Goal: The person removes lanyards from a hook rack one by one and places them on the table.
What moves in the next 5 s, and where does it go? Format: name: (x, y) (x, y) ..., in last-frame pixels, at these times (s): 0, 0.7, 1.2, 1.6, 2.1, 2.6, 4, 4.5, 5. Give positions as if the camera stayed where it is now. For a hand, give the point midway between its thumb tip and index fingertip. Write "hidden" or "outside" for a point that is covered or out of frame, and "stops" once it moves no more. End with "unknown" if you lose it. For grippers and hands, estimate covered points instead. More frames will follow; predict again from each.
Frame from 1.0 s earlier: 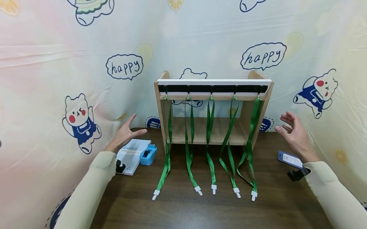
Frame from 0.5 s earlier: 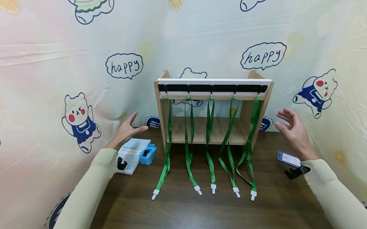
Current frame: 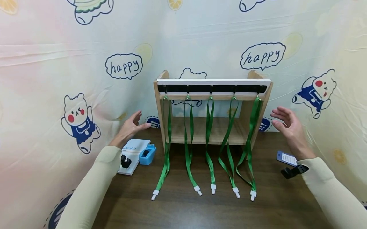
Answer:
green lanyard with white clip: (248, 146) (248, 146) (248, 146) (248, 146) (248, 146) (248, 146) (238, 143) stops
left hand: (139, 117) (145, 115) (152, 113) (155, 111) (157, 111) stops
right hand: (271, 113) (265, 111) (261, 110) (256, 108) (252, 105) (252, 103) (249, 100) (250, 101) (252, 102)

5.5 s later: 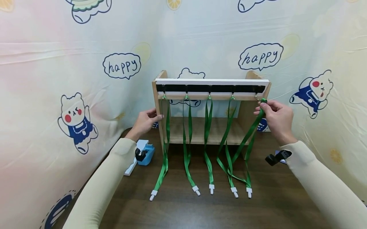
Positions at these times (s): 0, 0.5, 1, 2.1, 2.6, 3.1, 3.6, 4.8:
green lanyard with white clip: (244, 144) (251, 144) (258, 148) (260, 160) (257, 165) (251, 171) stops
right hand: (255, 102) (265, 104) (271, 108) (262, 131) (251, 146) (241, 153) (243, 154) (243, 157)

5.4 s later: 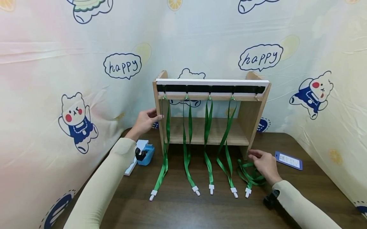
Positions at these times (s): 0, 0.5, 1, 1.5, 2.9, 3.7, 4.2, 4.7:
right hand: (245, 154) (251, 140) (258, 129) (260, 114) (241, 102) (230, 103) (226, 103) (222, 105)

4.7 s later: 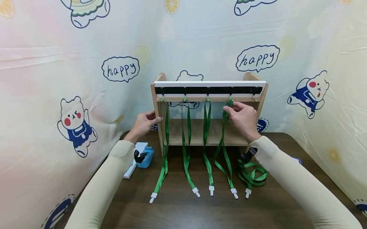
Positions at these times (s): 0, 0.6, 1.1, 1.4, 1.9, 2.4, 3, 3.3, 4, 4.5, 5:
green lanyard with white clip: (222, 145) (223, 145) (223, 145) (224, 145) (228, 147) (234, 151) (232, 160) (226, 165) (225, 171) (225, 173) (225, 174)
right hand: (220, 105) (219, 103) (221, 103) (224, 103) (231, 107) (237, 115) (224, 131) (217, 140) (216, 153) (216, 155) (217, 156)

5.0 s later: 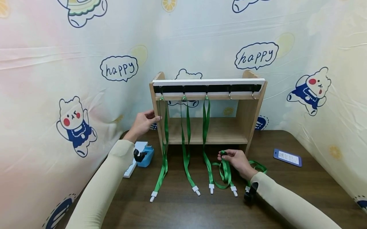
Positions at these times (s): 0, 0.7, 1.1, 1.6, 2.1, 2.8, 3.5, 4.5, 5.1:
right hand: (216, 155) (218, 152) (220, 149) (228, 133) (229, 115) (221, 104) (203, 103) (195, 103) (196, 102)

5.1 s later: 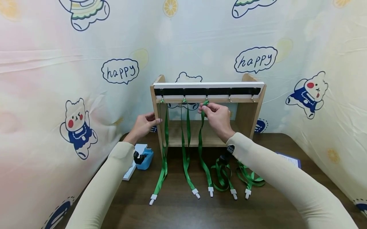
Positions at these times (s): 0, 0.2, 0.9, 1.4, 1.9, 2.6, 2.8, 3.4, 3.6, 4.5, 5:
green lanyard with white clip: (200, 146) (200, 147) (201, 156) (206, 159) (207, 166) (207, 170) (206, 171) (203, 173) stops
right hand: (196, 106) (195, 107) (201, 121) (206, 129) (203, 137) (199, 145) (198, 146) (193, 157) (194, 158) (198, 155) (201, 146)

